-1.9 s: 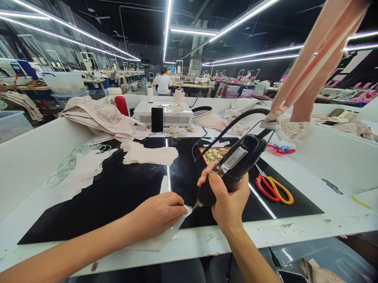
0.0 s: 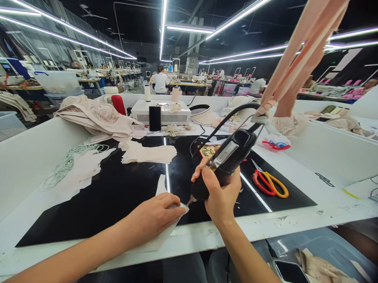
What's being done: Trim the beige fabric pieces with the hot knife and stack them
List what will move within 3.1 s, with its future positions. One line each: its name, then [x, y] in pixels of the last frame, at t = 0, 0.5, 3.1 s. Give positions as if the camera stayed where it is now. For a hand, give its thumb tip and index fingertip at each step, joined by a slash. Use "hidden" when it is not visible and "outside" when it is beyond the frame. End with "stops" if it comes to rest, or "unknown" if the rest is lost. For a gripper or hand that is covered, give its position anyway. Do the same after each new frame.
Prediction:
black electric hot knife: [225, 164] [218, 162] [208, 143]
red and yellow scissors: [268, 181] [268, 181] [302, 239]
beige fabric piece: [156, 226] [154, 225] [158, 246]
left hand: [178, 217]/[187, 213] [177, 217]/[188, 214] [198, 229]/[195, 225]
right hand: [199, 165]/[212, 158] [194, 164]/[206, 159] [302, 263]/[285, 229]

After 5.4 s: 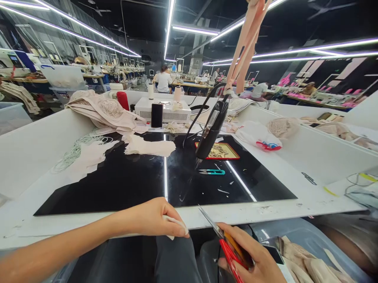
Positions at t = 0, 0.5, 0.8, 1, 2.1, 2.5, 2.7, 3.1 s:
red and yellow scissors: [227, 245] [248, 188] [243, 173] [242, 173] [237, 170] stops
beige fabric piece: [174, 226] [179, 240] [171, 236] [177, 233] [122, 209] [138, 128] [142, 148] [149, 148]
left hand: [185, 234]/[187, 239] [186, 251]/[191, 256] [181, 244]/[180, 257] [178, 242]/[172, 250] [122, 183]/[121, 190] [124, 129]/[130, 131] [129, 150]/[136, 149] [103, 138]/[109, 139]
right hand: [220, 254]/[214, 227] [248, 187]/[250, 180] [243, 172]/[246, 172] [243, 170]/[244, 175] [140, 226]/[151, 224] [158, 132]/[156, 132] [162, 146]/[156, 146] [166, 158]/[156, 155]

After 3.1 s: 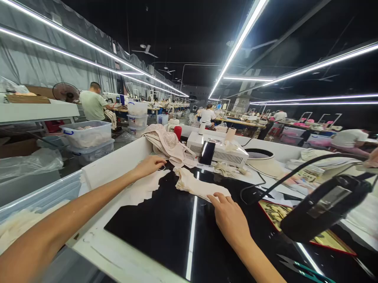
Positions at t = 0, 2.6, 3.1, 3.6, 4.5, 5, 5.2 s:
beige fabric piece: [142, 187] hidden [166, 196] [204, 267] outside outside outside
right hand: [221, 207]/[207, 197] [203, 267]/[188, 261] [191, 253]/[182, 242] [221, 254]/[205, 244] outside unknown

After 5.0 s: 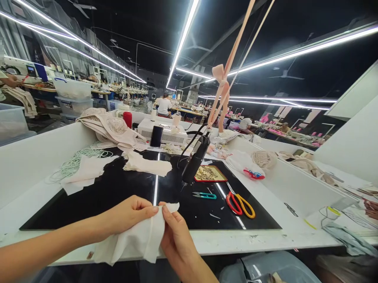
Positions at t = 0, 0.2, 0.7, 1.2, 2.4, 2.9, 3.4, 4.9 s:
black electric hot knife: [196, 160] [196, 160] [196, 160] [196, 160] [174, 151] [158, 150] [159, 151] [166, 147]
beige fabric piece: [139, 236] [138, 240] [141, 231] [138, 207] [131, 221] [129, 219] [128, 220] [125, 214]
left hand: [163, 208]/[147, 224] [163, 215]/[143, 227] [145, 219]/[129, 224] [113, 210]/[105, 214] [163, 227]/[163, 215] [163, 226]/[163, 215] [163, 226]/[163, 214] [160, 214]/[161, 205]

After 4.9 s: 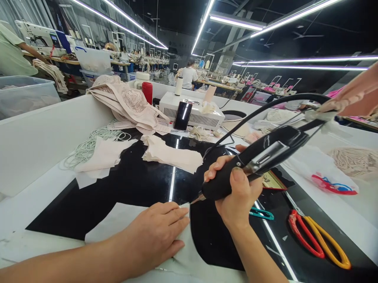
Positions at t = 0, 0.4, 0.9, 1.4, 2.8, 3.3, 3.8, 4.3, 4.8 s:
black electric hot knife: [254, 162] [248, 163] [247, 163] [246, 163] [243, 165] [246, 166] [286, 190] [311, 219] [305, 217]
beige fabric piece: [142, 228] [142, 227] [142, 228] [143, 228] [143, 228] [141, 225] [159, 213] [140, 216] [140, 214]
left hand: [190, 241]/[190, 220] [188, 242]/[190, 223] [186, 242]/[190, 222] [185, 242]/[190, 222] [186, 241]/[190, 222] [186, 242]/[188, 224] [176, 216]/[183, 193] [201, 250]/[198, 250] [206, 243]/[195, 250]
right hand: [231, 165]/[237, 150] [222, 167]/[231, 152] [222, 167]/[232, 153] [220, 168]/[230, 153] [216, 168]/[227, 152] [217, 167]/[229, 154] [248, 189]/[258, 172] [271, 214]/[278, 194] [265, 213]/[271, 201]

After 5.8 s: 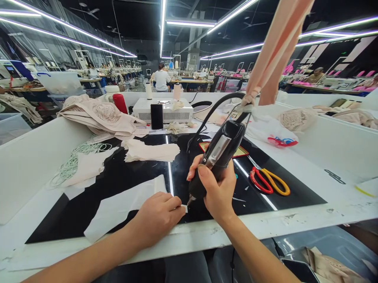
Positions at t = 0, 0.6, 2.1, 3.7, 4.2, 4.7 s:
black electric hot knife: [217, 159] [220, 159] [219, 163] hidden hidden [189, 165]
beige fabric piece: [127, 203] [128, 203] [127, 205] hidden hidden [139, 200]

